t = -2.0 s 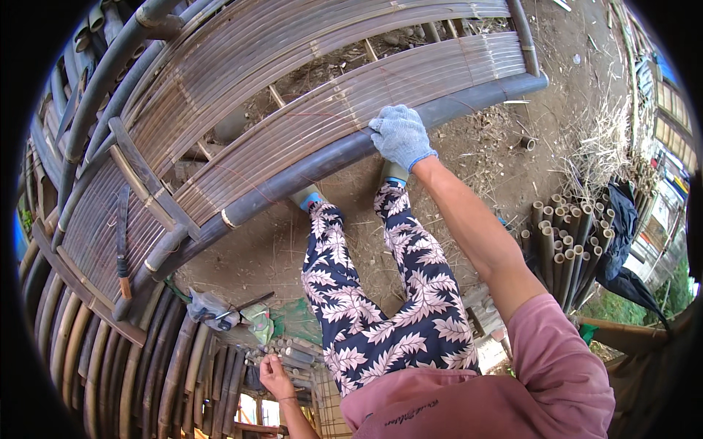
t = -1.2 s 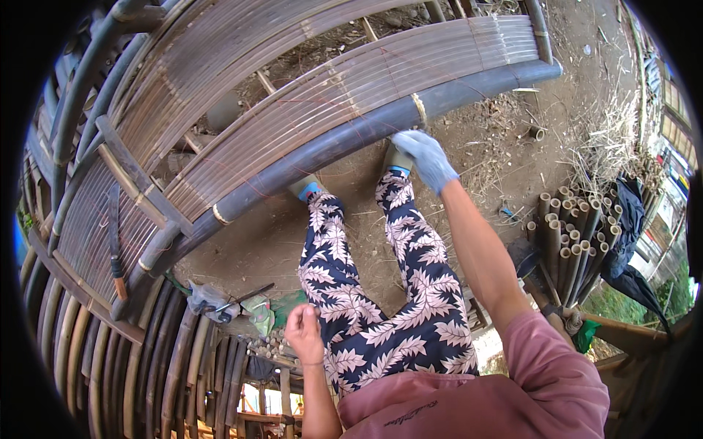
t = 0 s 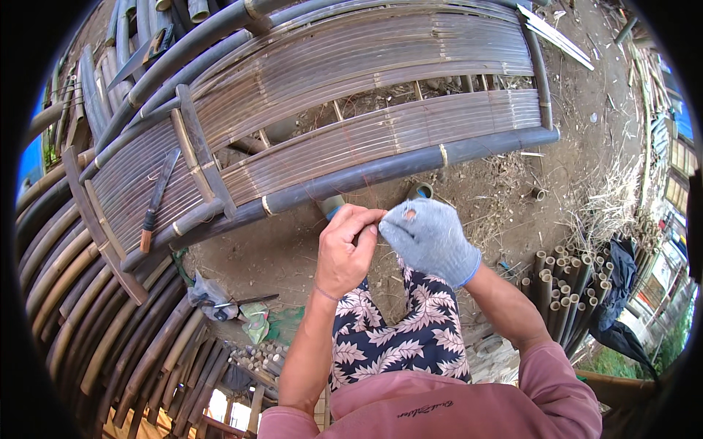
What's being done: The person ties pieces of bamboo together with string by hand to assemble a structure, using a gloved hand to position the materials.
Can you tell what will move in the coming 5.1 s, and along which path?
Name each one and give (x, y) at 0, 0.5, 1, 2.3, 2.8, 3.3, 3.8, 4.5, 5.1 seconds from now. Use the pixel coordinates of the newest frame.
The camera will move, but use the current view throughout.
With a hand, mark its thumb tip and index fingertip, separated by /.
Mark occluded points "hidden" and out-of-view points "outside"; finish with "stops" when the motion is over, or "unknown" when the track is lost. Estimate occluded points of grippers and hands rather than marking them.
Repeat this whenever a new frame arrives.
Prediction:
thin red string: (382, 214) (354, 201) (365, 213) (359, 202) (358, 206) (398, 196) (435, 221) (406, 300) (347, 297)
left hand: (379, 226)/(382, 216) (351, 212)/(350, 206) (360, 220)/(361, 216) (355, 215)/(354, 207) (357, 220)/(359, 219) (407, 241)/(407, 238) (382, 191)/(373, 193) (333, 382)/(334, 385) (302, 292)/(311, 296)
right hand: (385, 233)/(397, 230) (362, 212)/(358, 201) (377, 212)/(373, 196) (367, 217)/(368, 207) (380, 224)/(378, 210) (423, 200)/(424, 205) (619, 266)/(620, 267) (495, 222)/(500, 236) (367, 315)/(368, 311)

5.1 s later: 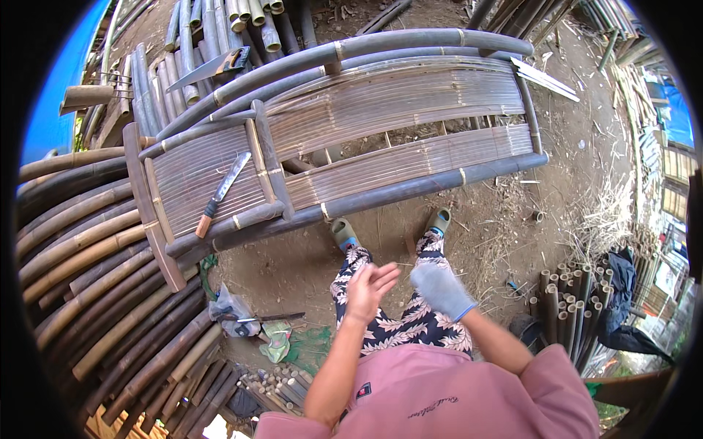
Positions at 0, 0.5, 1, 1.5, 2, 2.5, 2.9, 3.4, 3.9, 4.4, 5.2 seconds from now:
thin red string: (404, 267) (356, 298) (353, 327) (358, 304) (391, 329) (391, 319) (389, 322) (404, 293) (387, 296) (363, 250) (342, 217)
left hand: (367, 264)/(375, 267) (347, 290)/(352, 299) (348, 335)/(350, 329) (351, 271)/(362, 275) (395, 342)/(400, 344) (398, 364)/(402, 360) (371, 371)/(374, 363) (398, 281)/(404, 273) (377, 279)/(387, 277) (336, 321)/(341, 322) (342, 227)/(344, 226)
right hand: (419, 282)/(419, 280) (361, 315)/(365, 303) (356, 313)/(357, 311) (369, 348)/(365, 339) (400, 297)/(390, 307) (409, 301)/(401, 312) (420, 287)/(410, 298) (405, 310)/(399, 314) (391, 318)/(390, 316) (369, 218)/(381, 205) (348, 225)/(338, 212)

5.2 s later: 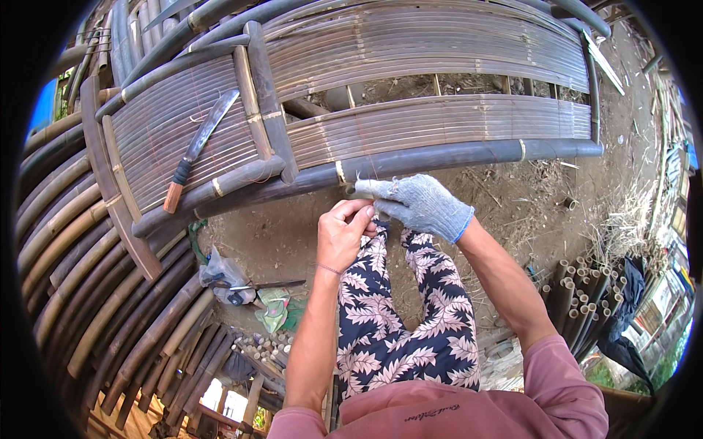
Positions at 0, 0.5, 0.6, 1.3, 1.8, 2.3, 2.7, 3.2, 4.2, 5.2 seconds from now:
thin red string: (372, 192) (399, 213) (395, 212) (376, 194) (383, 217) (377, 212) (375, 189) (382, 196) (426, 184) (346, 109)
left hand: (371, 208)/(373, 205) (380, 241)/(387, 245) (385, 234)/(395, 237) (371, 205)/(367, 199) (376, 221)/(377, 219) (366, 232)/(370, 228) (376, 221)/(377, 214) (379, 217)/(378, 211) (452, 240)/(442, 209) (341, 113)/(338, 115)
right hand: (381, 207)/(367, 184) (414, 236)/(419, 232) (408, 243)/(413, 239) (379, 212)/(380, 202) (399, 224)/(396, 197) (400, 231)/(409, 231) (382, 224)/(375, 206) (393, 219)/(391, 205) (495, 282)/(491, 267) (360, 112)/(357, 97)

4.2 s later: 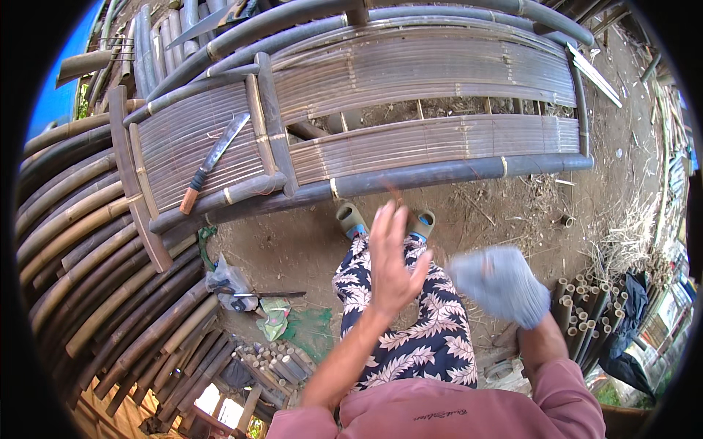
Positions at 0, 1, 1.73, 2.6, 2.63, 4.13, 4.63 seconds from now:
thin red string: (393, 192) (344, 132) (402, 209) (359, 144) (358, 144) (462, 149) (450, 131)
left hand: (420, 242)/(408, 214) (338, 135)/(336, 136) (340, 140)/(338, 137) (352, 144)/(350, 136) (352, 144)/(351, 138) (443, 153)/(451, 148) (388, 125)/(390, 122)
right hand: (457, 278)/(453, 265) (355, 134)/(353, 121) (550, 360)/(556, 361) (355, 149)/(362, 156) (356, 149)/(363, 156) (457, 175)/(471, 158) (513, 126)/(514, 130)

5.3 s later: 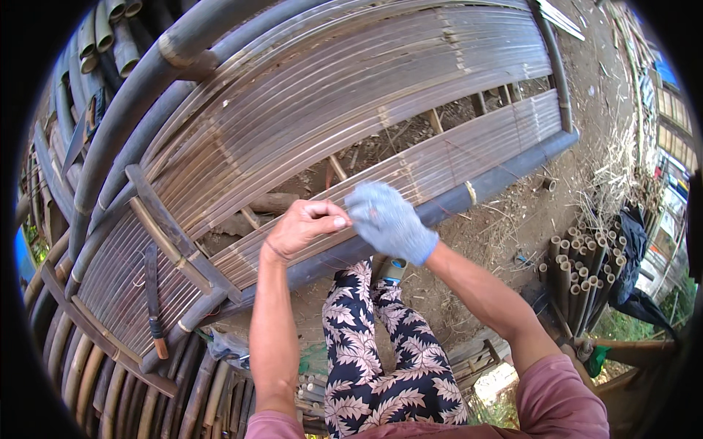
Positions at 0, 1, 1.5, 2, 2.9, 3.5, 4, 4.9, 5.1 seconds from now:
thin red string: (347, 214) (442, 259) (440, 203) (368, 190) (377, 168) (370, 205) (446, 158) (462, 154) (461, 152)
thin pale bamboo sliver: hidden (337, 211) (380, 260) (364, 260) (369, 240) (373, 243) (472, 209) hidden hidden
left hand: (343, 217)/(348, 219) (341, 228)/(335, 227) (376, 255)/(366, 243) (334, 187)/(330, 184) (338, 190)/(334, 187) (331, 201)/(322, 193) (402, 175)/(395, 166) (414, 192)/(409, 174) (408, 171)/(410, 155)
right hand: (361, 229)/(358, 219) (563, 318)/(552, 331) (578, 322)/(579, 323) (375, 205)/(391, 180) (405, 181)/(409, 185) (432, 258)/(434, 252) (473, 165)/(480, 158) (489, 167)/(494, 171) (489, 166)/(493, 170)

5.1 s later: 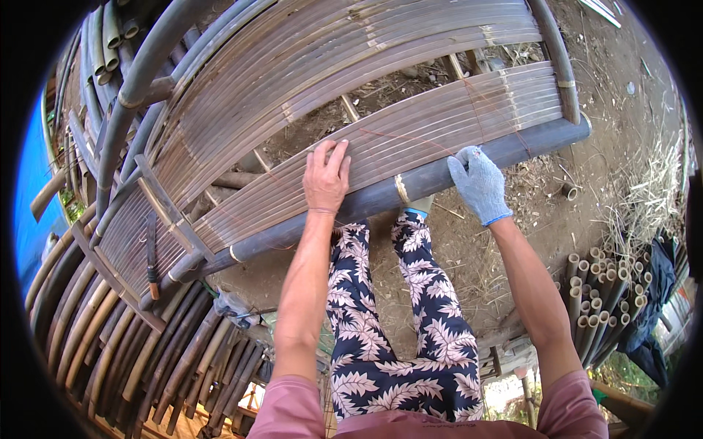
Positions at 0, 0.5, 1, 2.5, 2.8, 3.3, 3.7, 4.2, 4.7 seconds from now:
thin red string: (409, 139) (414, 170) (380, 139) (379, 141) (377, 135) (396, 111) (396, 159) (398, 145) (398, 145)
long flat bamboo slat: (291, 120) (291, 120) (291, 120) (291, 120) (291, 120) (291, 120) (291, 120) (291, 120) (377, 71)
left hand: (348, 160)/(346, 143) (427, 213)/(417, 204) (340, 131)/(346, 122) (356, 134)/(354, 134) (364, 131)/(360, 123) (370, 135)/(370, 135) (369, 137)/(370, 135) (387, 128)/(376, 103) (377, 84)/(383, 70)
right hand: (453, 158)/(461, 163) (468, 227)/(468, 219) (423, 91)/(425, 93) (447, 184)/(463, 160) (373, 147)/(382, 141) (441, 105)/(441, 113) (441, 209)/(440, 203) (530, 181)/(552, 171) (498, 58)/(511, 39)

